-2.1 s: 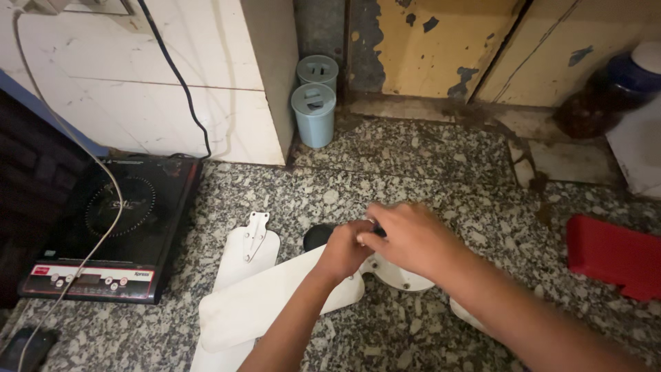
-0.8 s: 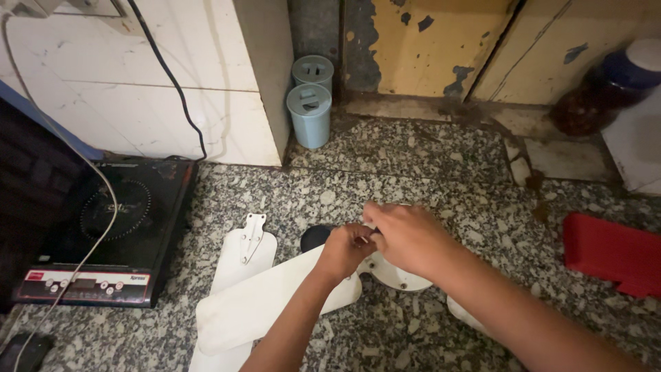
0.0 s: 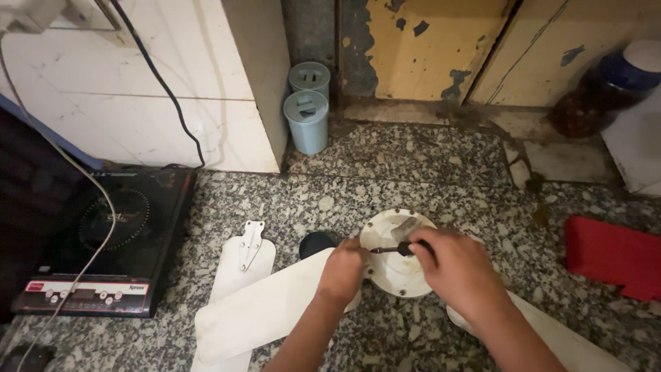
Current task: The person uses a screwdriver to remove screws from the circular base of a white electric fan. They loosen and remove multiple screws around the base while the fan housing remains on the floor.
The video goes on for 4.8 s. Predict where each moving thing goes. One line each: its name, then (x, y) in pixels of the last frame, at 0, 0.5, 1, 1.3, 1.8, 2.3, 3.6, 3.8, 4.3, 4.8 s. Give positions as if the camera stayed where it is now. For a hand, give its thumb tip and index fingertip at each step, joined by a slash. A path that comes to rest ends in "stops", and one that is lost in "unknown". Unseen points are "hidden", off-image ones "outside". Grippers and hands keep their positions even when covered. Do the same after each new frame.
black-handled screwdriver: (401, 249) (415, 238) (403, 254) (408, 277) (411, 281) (398, 272) (375, 265) (371, 263) (370, 259) (369, 254)
left hand: (359, 263)/(364, 259) (327, 238)/(329, 237) (325, 239)/(319, 241) (369, 280)/(347, 243) (361, 306)/(344, 250) (359, 303)/(348, 252) (356, 304)/(348, 252) (355, 303)/(349, 252) (357, 305)/(349, 251) (375, 269)/(381, 250)
right hand: (410, 248)/(411, 240) (460, 243)/(441, 241) (435, 273)/(419, 262) (445, 281)/(417, 275) (420, 288)/(423, 278) (406, 279)/(407, 265) (385, 258)/(396, 255) (374, 255)/(385, 248) (384, 260)/(370, 250) (364, 267)/(367, 247)

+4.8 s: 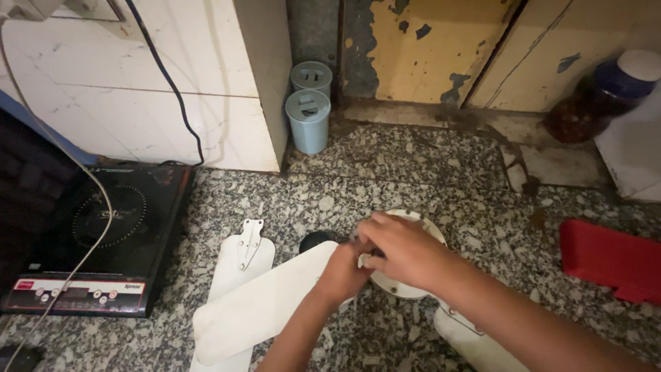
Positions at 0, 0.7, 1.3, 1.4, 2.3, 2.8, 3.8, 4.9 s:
black-handled screwdriver: (372, 251) (374, 247) (376, 250) (378, 244) (375, 242) (375, 250) (381, 244) (416, 261)
left hand: (375, 267)/(381, 248) (375, 259)/(374, 248) (376, 261)/(378, 249) (374, 261)/(376, 249) (375, 261)/(371, 254) (378, 261)/(378, 251) (376, 262)/(376, 248) (361, 277)/(368, 268)
right hand: (367, 264)/(370, 244) (384, 250)/(373, 240) (381, 254)/(377, 246) (377, 256)/(374, 236) (377, 254)/(373, 235) (384, 247)/(381, 244) (385, 243)/(389, 240) (429, 267)/(426, 249)

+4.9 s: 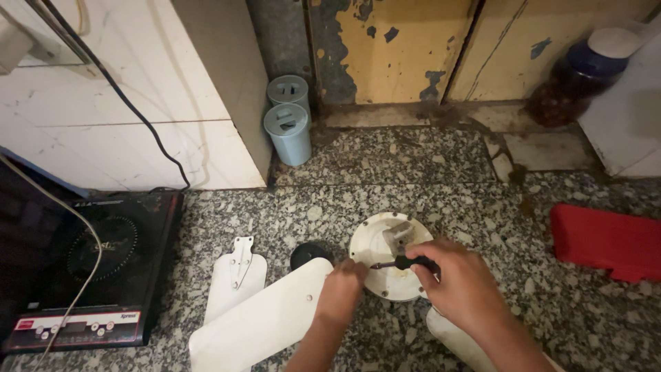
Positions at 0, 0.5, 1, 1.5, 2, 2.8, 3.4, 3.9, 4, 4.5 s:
black-handled screwdriver: (401, 263) (401, 266) (400, 268) (399, 273) (390, 268) (351, 265) (351, 261) (398, 277) (403, 279) (413, 276)
white fan blade: (268, 320) (268, 320) (264, 329) (261, 331) (268, 328) (231, 303) (211, 305) (218, 311) stops
left hand: (355, 282)/(361, 273) (354, 292)/(359, 283) (352, 299)/(356, 283) (311, 258)/(306, 249) (311, 340)/(286, 276) (220, 278)/(206, 277) (237, 277)/(224, 260) (310, 266)/(306, 259) (305, 261)/(306, 259) (315, 257)/(314, 253)
right hand: (413, 268)/(409, 251) (412, 273)/(410, 254) (413, 274)/(408, 254) (411, 277)/(409, 260) (420, 269)/(417, 257) (392, 264)/(385, 265) (377, 282)/(364, 268) (429, 296)/(408, 283) (436, 293)/(414, 284) (447, 287)/(423, 281)

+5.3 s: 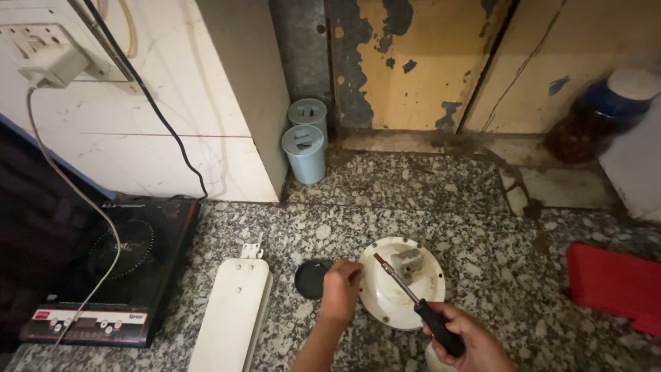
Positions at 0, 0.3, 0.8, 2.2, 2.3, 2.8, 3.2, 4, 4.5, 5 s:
black-handled screwdriver: (418, 303) (419, 296) (396, 275) (372, 264) (371, 265) (371, 267) (363, 268) (365, 265) (367, 267) (361, 262)
right hand: (451, 322)/(427, 310) (439, 298)/(435, 304) (406, 288)/(404, 266) (395, 266)/(372, 260) (395, 267)/(376, 263) (397, 268)/(376, 264) (385, 267)/(371, 264) (383, 260)/(374, 256) (382, 269)/(370, 251) (373, 259)/(359, 256)

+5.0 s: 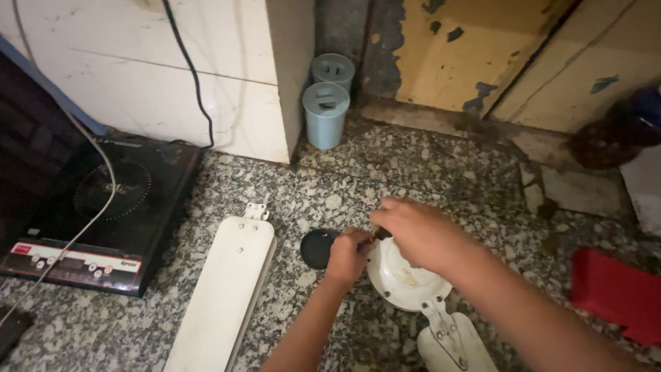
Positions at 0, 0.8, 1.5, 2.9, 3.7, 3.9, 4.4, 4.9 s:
black-handled screwdriver: (380, 234) (385, 231) (404, 222) (431, 232) (426, 228) (417, 225) (408, 226) (400, 229)
right hand: (394, 232)/(379, 227) (393, 242)/(388, 224) (402, 212)/(414, 216) (435, 222)/(441, 224) (430, 218)/(435, 218) (417, 221)/(423, 220) (416, 232)/(412, 215) (407, 234)/(408, 220)

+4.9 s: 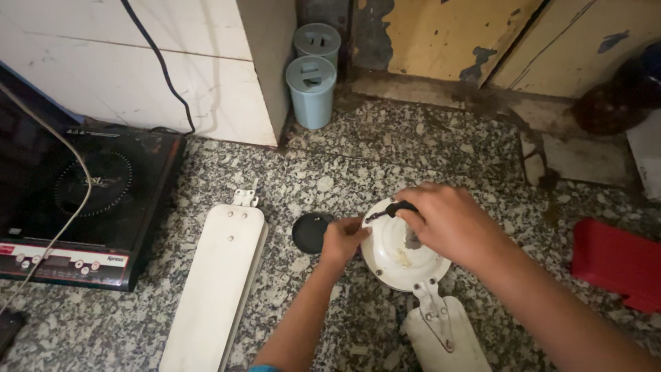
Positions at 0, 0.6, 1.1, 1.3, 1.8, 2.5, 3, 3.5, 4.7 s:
black-handled screwdriver: (391, 210) (389, 213) (394, 208) (394, 209) (389, 210) (385, 212) (382, 213) (379, 213) (363, 221)
right hand: (399, 215)/(400, 200) (392, 217)/(397, 201) (399, 212)/(405, 196) (397, 213)/(404, 196) (395, 218)/(399, 204) (388, 217)/(395, 200) (385, 218)/(391, 201) (381, 218)/(389, 206) (367, 216)/(377, 193)

